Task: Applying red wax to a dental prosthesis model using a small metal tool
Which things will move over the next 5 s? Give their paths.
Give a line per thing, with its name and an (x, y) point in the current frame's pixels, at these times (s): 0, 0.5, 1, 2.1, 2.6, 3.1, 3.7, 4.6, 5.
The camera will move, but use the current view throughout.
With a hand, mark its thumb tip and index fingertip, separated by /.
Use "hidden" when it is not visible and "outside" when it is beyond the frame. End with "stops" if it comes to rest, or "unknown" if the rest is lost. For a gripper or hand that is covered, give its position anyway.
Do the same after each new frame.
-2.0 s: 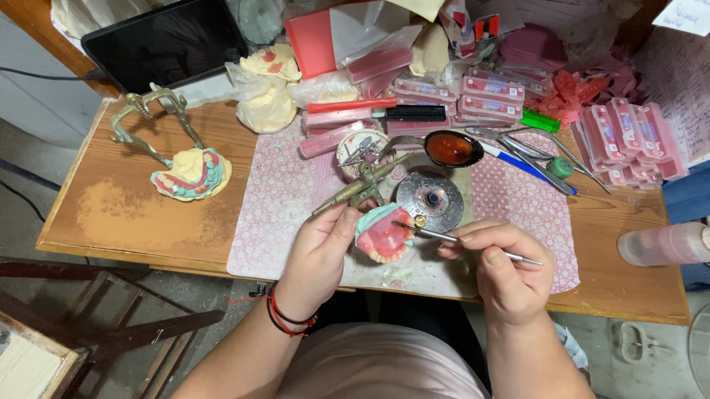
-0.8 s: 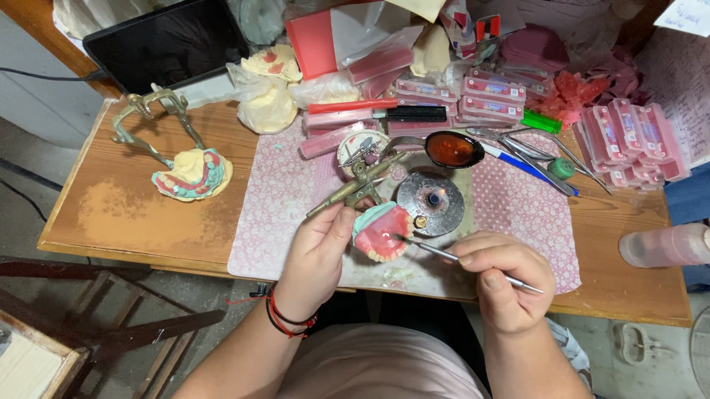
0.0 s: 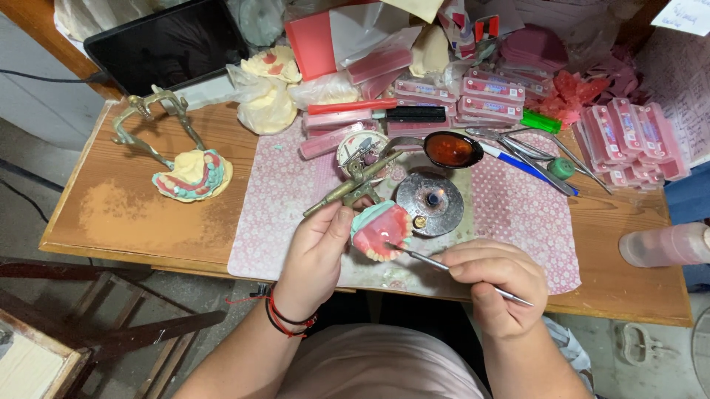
thin metal wax tool: (458, 274) (467, 262) (470, 262) (499, 221) (500, 221) (501, 226) (458, 267) (441, 274) (439, 273)
left hand: (348, 212)/(370, 203) (349, 210)/(368, 204) (348, 211)/(367, 207) (342, 213)/(363, 202) (346, 212)/(367, 198) (336, 216)/(347, 199) (348, 215)/(347, 178) (338, 217)/(330, 177) (339, 217)/(330, 176)
right hand: (481, 287)/(456, 274) (489, 271)/(466, 263) (495, 271)/(469, 262) (516, 218)/(502, 216) (515, 217)/(501, 217) (519, 224)/(503, 220) (471, 280)/(446, 265) (443, 285)/(427, 271) (440, 281)/(424, 271)

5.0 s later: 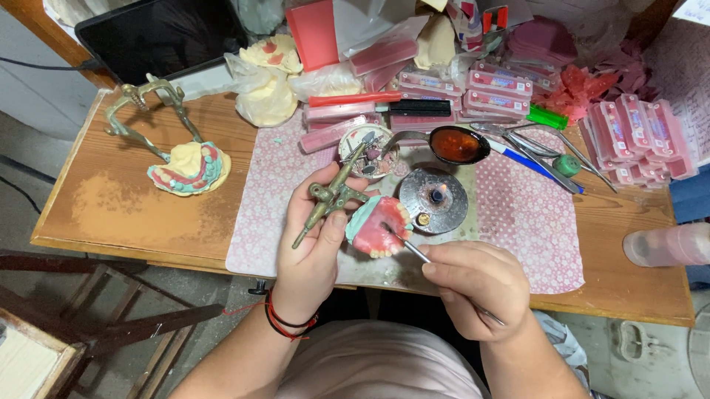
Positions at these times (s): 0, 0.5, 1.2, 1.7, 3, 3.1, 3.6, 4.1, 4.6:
thin metal wax tool: (444, 274) (451, 277) (523, 189) (466, 245) (469, 256) (467, 257) (473, 253) (449, 267) (452, 263)
right hand: (445, 282)/(429, 272) (454, 286)/(435, 273) (537, 186)/(517, 181) (481, 255)/(463, 241) (486, 266)/(463, 256) (483, 268)/(462, 258) (488, 266)/(468, 253) (464, 280)/(440, 266) (470, 280)/(444, 263)

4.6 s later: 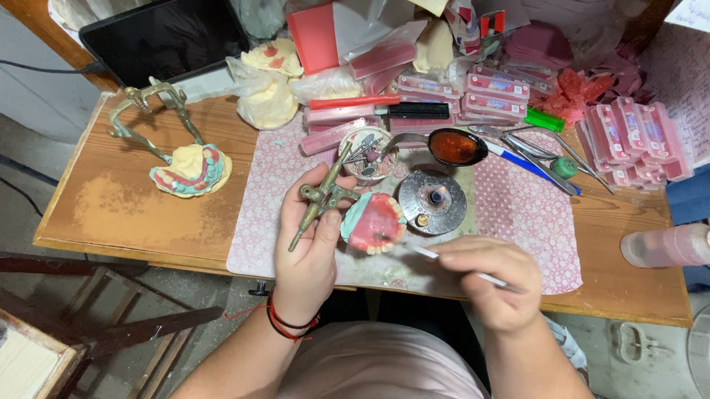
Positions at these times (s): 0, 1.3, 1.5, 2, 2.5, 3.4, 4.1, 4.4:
thin metal wax tool: (450, 263) (440, 255) (442, 252) (447, 266) (452, 263) (503, 218) stops
left hand: (332, 214)/(320, 173) (332, 222)/(330, 187) (331, 223)/(330, 190) (330, 223)/(329, 190) (331, 221)/(328, 188) (339, 223)/(325, 177) (357, 237)/(333, 183) (360, 238)/(337, 186)
right hand: (469, 280)/(443, 263) (452, 269)/(432, 253) (457, 267)/(437, 252) (461, 280)/(438, 266) (469, 276)/(445, 264) (531, 212)/(507, 212) stops

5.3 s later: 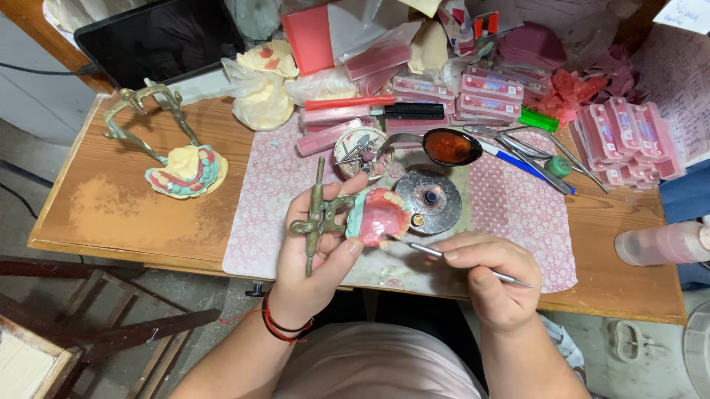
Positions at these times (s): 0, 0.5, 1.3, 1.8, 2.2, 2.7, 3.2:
thin metal wax tool: (459, 260) (460, 269) (464, 265) (466, 260) (450, 260) (447, 262) (442, 261)
right hand: (477, 271)/(449, 261) (476, 282)/(449, 270) (481, 278)/(454, 266) (481, 275)/(453, 257) (469, 280)/(441, 261) (460, 283)/(434, 263) (456, 281)/(431, 258)

